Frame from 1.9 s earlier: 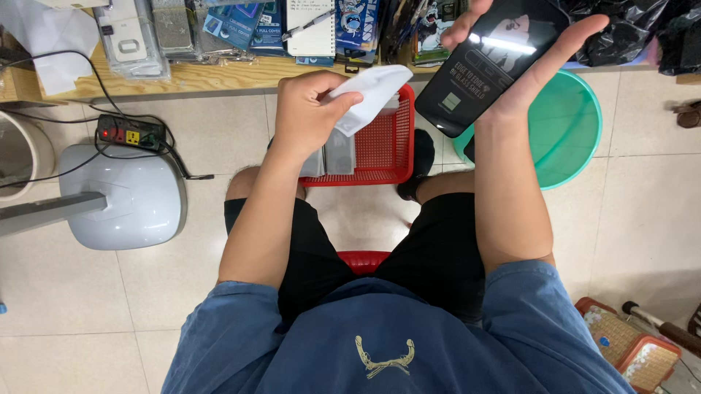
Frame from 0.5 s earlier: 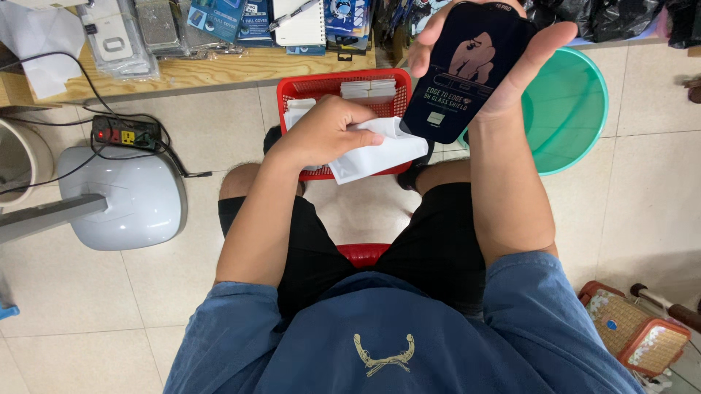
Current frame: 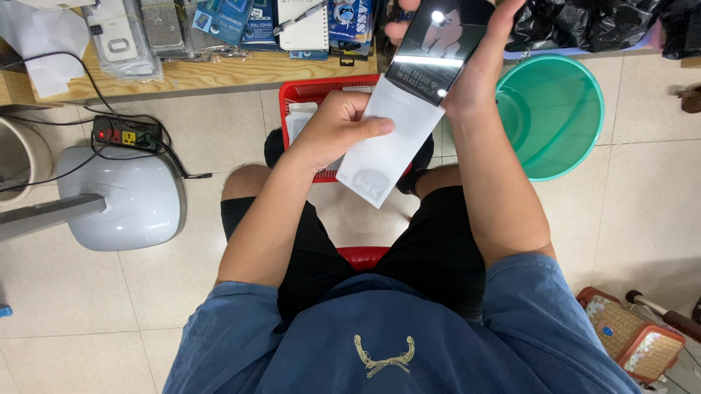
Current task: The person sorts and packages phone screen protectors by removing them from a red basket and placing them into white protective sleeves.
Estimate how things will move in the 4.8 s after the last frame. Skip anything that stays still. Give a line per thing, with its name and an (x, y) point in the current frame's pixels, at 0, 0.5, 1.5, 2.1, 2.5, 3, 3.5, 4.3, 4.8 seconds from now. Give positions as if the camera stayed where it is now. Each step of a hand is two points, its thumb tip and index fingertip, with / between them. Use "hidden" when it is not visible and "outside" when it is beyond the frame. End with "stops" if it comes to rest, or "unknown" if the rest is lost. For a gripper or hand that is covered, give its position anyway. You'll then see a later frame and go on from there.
white protective sleeve: (390, 142) (358, 117) (351, 70) (344, 64) (347, 86) (337, 44) (345, 57) hidden hidden
white protective sleeve: (334, 140) (334, 140) (334, 140) (334, 140) (334, 140) (334, 140) (334, 140) (334, 140) (330, 126)
left hand: (392, 125)/(397, 119) (366, 91)/(366, 89) (337, 74)/(331, 67) (334, 66)/(326, 57) (328, 87)/(328, 61) (321, 53)/(311, 33) (340, 65)/(337, 64) (300, 51)/(289, 25) (308, 55)/(302, 34)
right hand: (518, 0)/(410, 3) (396, 49)/(353, 68) (370, 68)/(376, 52) (371, 61)/(379, 54) (390, 81)/(381, 61) (380, 45)/(378, 23) (362, 59)/(362, 42) (329, 154)/(332, 146) (334, 148)/(355, 140)

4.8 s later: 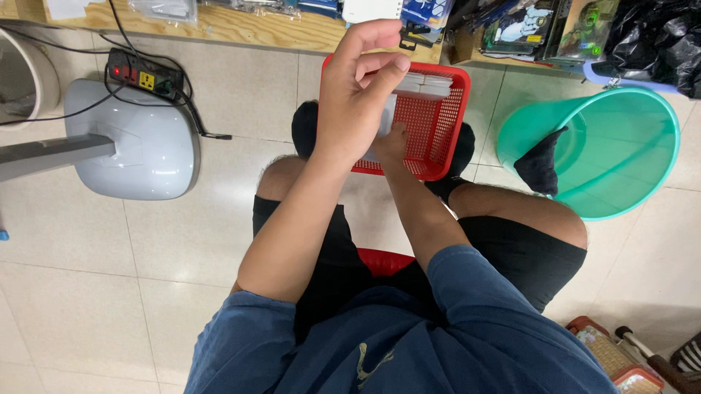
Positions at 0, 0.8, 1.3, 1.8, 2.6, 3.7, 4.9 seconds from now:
white protective sleeve: (382, 123) (381, 131) (451, 144) (453, 193) (588, 260) (649, 267) hidden
left hand: (404, 60)/(400, 31) (405, 63)/(408, 39) (416, 64)/(411, 36) (389, 60)/(393, 23) (444, 91)/(442, 83) (461, 114)/(463, 86) (435, 89)/(438, 78)
right hand: (369, 134)/(392, 128) (391, 128)/(394, 138) (455, 41)/(451, 43) (431, 88)/(441, 67) (441, 92)/(436, 78) (518, 53)/(508, 49) (484, 85)/(491, 75)

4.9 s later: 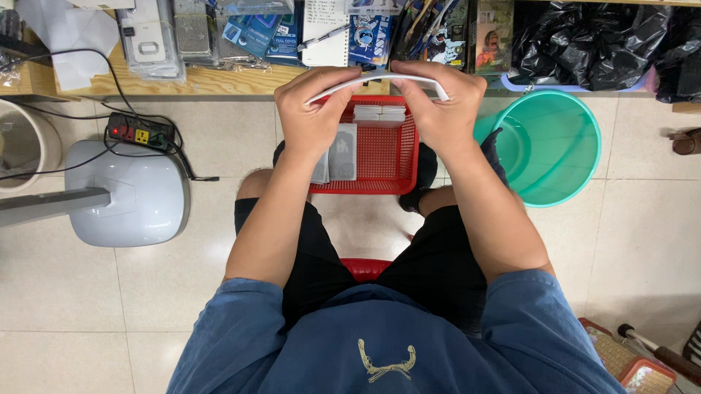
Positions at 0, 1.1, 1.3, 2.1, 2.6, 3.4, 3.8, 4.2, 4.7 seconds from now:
white protective sleeve: (379, 77) (376, 58) (394, 55) (377, 76) (376, 78) (328, 77) (343, 77) (337, 81) (398, 151)
black glass screen protector: hidden hidden hidden hidden hidden hidden (330, 9) (325, 6) (420, 81)
left hand: (358, 80)/(358, 72) (353, 74)/(345, 51) (361, 78)/(354, 63) (360, 85)/(358, 77) (359, 88)/(355, 80) (283, 61)/(354, 32) (304, 65)/(369, 54) (295, 62)/(370, 61) (371, 110)/(436, 141)
right hand: (394, 75)/(397, 66) (403, 63)/(398, 44) (401, 61)/(402, 46) (394, 79)/(394, 83) (393, 83)/(391, 83) (352, 146)/(349, 143) (355, 133)/(345, 112) (359, 150)/(350, 135) (457, 101)/(411, 49)

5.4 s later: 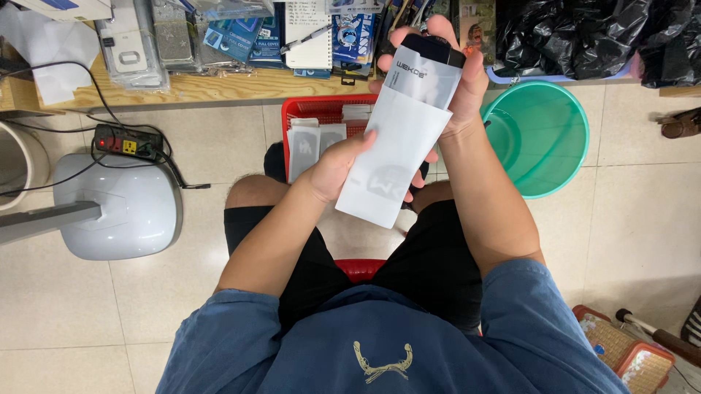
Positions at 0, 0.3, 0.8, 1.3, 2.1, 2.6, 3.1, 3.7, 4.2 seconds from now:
white protective sleeve: (391, 155) (387, 153) (379, 144) (375, 139) (384, 156) (373, 162) (359, 185) (340, 172) (319, 158)
black glass screen protector: (427, 50) (415, 65) (417, 67) (411, 64) (429, 59) (428, 83) (376, 120) (351, 107) (317, 86)
left hand: (373, 132)/(422, 149) (373, 127)/(417, 123) (374, 125)/(398, 120) (370, 120)/(392, 117) (378, 135)/(395, 133) (376, 121)/(405, 122) (357, 96)/(396, 103) (326, 85)/(371, 84) (278, 61)/(325, 48)
right hand: (477, 56)/(434, 24) (452, 72)/(410, 36) (425, 50)/(403, 53) (417, 58)/(418, 64) (488, 0)/outside (511, 7)/(445, 16) (425, 32)/(358, 61) (388, 103)/(369, 32) (337, 159)/(310, 101)

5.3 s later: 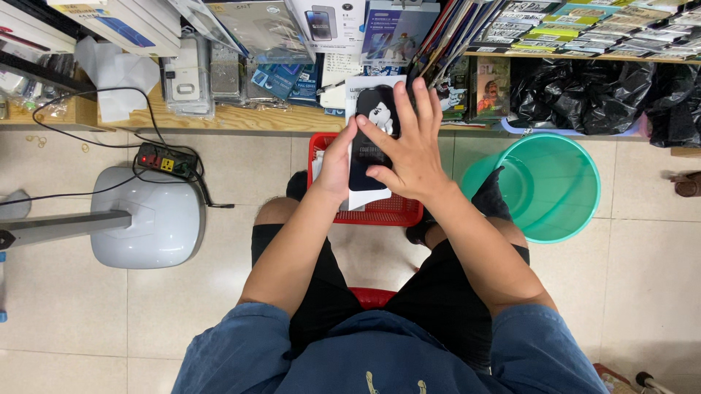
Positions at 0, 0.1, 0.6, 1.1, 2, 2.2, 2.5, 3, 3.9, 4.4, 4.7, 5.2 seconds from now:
white protective sleeve: (365, 197) (357, 193) (331, 182) (343, 181) (373, 201) (373, 202) (368, 201) (338, 186) (358, 145) (347, 153) (333, 149) (355, 190)
black glass screen protector: (371, 138) (365, 133) (331, 113) (332, 114) (381, 148) (387, 148) (378, 143) (340, 120) (363, 140) (363, 145) (345, 130) (360, 136)
left hand: (355, 117)/(384, 106) (344, 112)/(377, 104) (298, 94)/(351, 86) (299, 95)/(353, 88) (363, 122)/(390, 108) (366, 126)/(393, 110) (360, 119)/(395, 110) (305, 94)/(362, 92) (364, 108)/(376, 94) (360, 108)/(374, 107) (321, 89)/(351, 96) (330, 100)/(386, 115)
right hand: (371, 175)/(360, 119) (362, 183)/(347, 131) (341, 216)/(319, 177) (376, 194)/(348, 158) (379, 174)/(367, 117) (395, 159)/(390, 98) (377, 174)/(368, 114) (351, 220)/(324, 175) (377, 156)/(370, 102) (363, 177)/(350, 128) (347, 205)/(334, 164) (385, 163)/(386, 106)

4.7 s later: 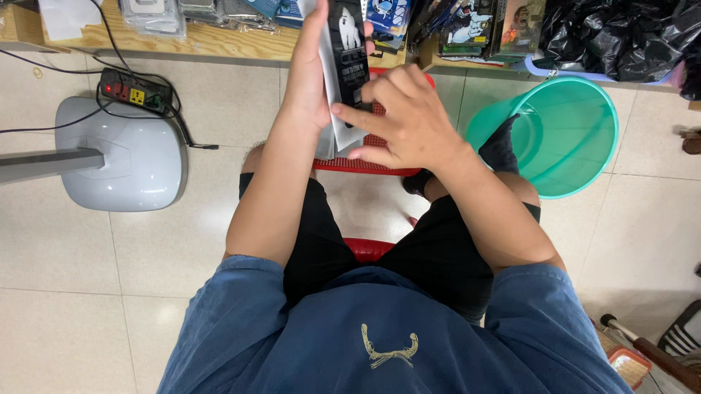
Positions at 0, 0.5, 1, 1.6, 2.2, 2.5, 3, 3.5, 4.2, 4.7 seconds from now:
white protective sleeve: (334, 88) (360, 140) (379, 19) (374, 148) (361, 116) (358, 102) (360, 81) (350, 35) (349, 41) (359, 43)
black glass screen protector: (349, 62) (369, 72) (389, 86) (367, 70) (337, 52) (326, 46) (314, 38) (383, 52) (440, 36) (455, 55)
left hand: (321, 3)/(359, 16) (334, 20)/(403, 44) (367, 43)/(398, 30) (329, 13)/(396, 24) (307, 4)/(330, 5) (292, 4)/(319, 0) outside (364, 43)/(374, 7) (335, 10)/(347, 8) (357, 16)/(361, 27)
right hand: (350, 158)/(335, 107) (401, 110)/(408, 32) (423, 86)/(421, 17) (415, 86)/(404, 16) (374, 138)/(356, 65) (368, 156)/(352, 87) (364, 156)/(344, 99) (359, 95)/(429, 15) (445, 67)/outside (492, 61)/(448, 26)

